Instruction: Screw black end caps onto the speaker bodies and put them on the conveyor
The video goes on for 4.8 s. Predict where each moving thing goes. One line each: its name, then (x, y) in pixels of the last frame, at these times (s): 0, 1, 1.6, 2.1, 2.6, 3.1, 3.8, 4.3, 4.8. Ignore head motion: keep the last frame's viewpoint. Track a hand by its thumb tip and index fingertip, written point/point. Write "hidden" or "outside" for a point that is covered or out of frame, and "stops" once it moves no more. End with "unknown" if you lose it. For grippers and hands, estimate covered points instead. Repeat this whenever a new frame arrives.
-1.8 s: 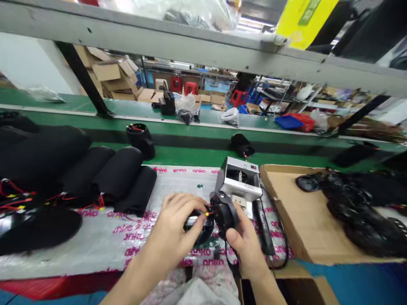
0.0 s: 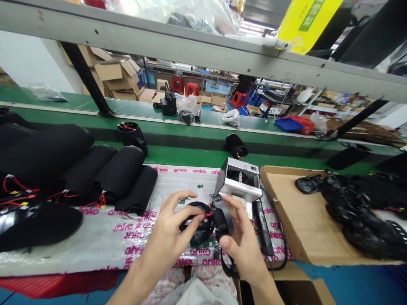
black end cap with strap: (223, 219) (212, 220) (200, 221) stops
left hand: (198, 211)/(203, 214) (199, 231)/(211, 218) (185, 208)/(199, 198) (183, 213)/(195, 202) (181, 218)/(187, 209) (190, 198)/(201, 198) (192, 199)/(209, 201) (193, 200)/(210, 202) (192, 202)/(208, 205)
right hand: (218, 238)/(221, 197) (192, 242)/(212, 200) (209, 228)/(216, 198) (212, 227)/(215, 208) (214, 228)/(215, 212) (211, 221)/(210, 208) (203, 242)/(210, 210) (218, 228)/(213, 211) (212, 228)/(214, 214)

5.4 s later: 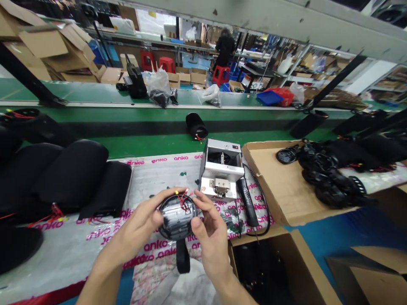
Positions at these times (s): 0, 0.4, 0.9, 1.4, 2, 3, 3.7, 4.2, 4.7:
black electric screwdriver: (247, 202) (247, 202) (247, 202) (247, 201) (335, 191) hidden hidden hidden (301, 173)
left hand: (162, 214)/(180, 190) (174, 240)/(172, 194) (178, 190)/(192, 197) (178, 190)/(194, 202) stops
right hand: (191, 218)/(192, 202) (189, 219)/(191, 200) (190, 221)/(192, 205) (241, 182)/(244, 184) outside/(304, 200) unknown

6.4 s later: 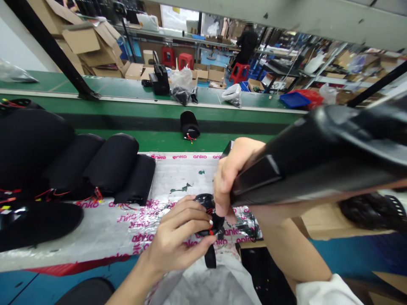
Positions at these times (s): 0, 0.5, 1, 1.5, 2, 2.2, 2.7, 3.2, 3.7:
black electric screwdriver: hidden (291, 168) (360, 192) (298, 183) (297, 235) (286, 229) (277, 205) (278, 205) (263, 208)
left hand: (214, 234)/(214, 230) (216, 231)/(215, 230) (204, 197)/(205, 193) (221, 226)/(193, 196) (223, 232)/(193, 197) stops

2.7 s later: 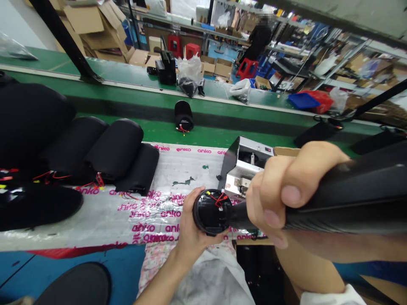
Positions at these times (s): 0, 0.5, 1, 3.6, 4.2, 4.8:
black electric screwdriver: (324, 203) (323, 204) hidden hidden (296, 255) (314, 260)
left hand: (227, 228)/(199, 190) (228, 227)/(200, 190) (227, 229)/(199, 191) (215, 220)/(209, 190) (215, 221)/(210, 190) (229, 229)/(206, 188)

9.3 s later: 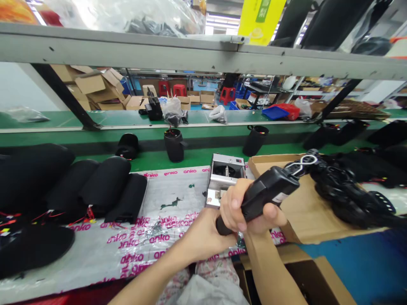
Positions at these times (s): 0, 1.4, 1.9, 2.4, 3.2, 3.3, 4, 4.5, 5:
black electric screwdriver: (258, 198) hidden (251, 202) (246, 204) stops
black cylindrical speaker body: (127, 147) (122, 142) (145, 170) (185, 218) (188, 222) (189, 221) (191, 223) (192, 228) (185, 227)
black end cap with strap: (295, 168) (295, 168) (295, 168) (294, 168) (222, 238) (221, 238) (220, 218) (216, 215) (216, 214)
left hand: (234, 239)/(228, 238) (133, 130)/(127, 128) unknown

